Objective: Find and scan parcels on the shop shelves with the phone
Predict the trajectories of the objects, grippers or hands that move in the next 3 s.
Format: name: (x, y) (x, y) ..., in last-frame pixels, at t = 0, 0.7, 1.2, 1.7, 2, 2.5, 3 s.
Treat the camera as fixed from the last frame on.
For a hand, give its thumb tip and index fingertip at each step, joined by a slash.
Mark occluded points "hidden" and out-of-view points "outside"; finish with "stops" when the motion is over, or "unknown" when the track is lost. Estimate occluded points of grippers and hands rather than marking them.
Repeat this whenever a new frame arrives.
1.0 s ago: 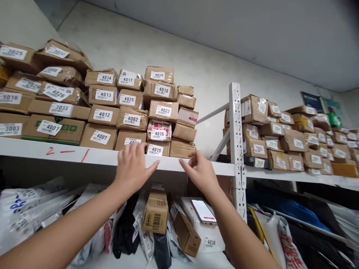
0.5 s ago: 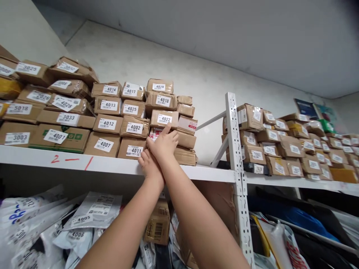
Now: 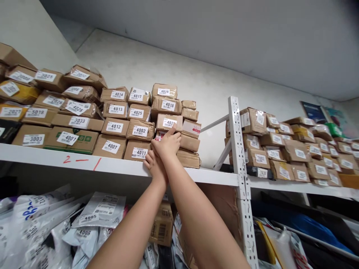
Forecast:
right hand: (155, 140)/(174, 126) (156, 136)/(178, 126) (158, 135)/(176, 126) (160, 132)/(177, 124) (160, 133)/(177, 125) (159, 130)/(175, 122) (163, 128)/(179, 124)

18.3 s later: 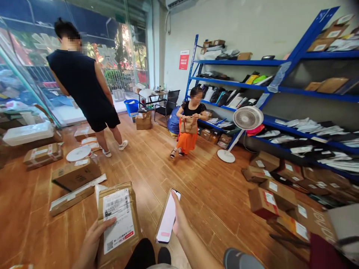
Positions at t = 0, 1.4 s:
brown cardboard parcel labelled 4015: (118, 223) (137, 138)
grey-white plastic mailer bag: (100, 192) (128, 126)
left hand: (117, 218)/(113, 216) (133, 134)/(135, 134)

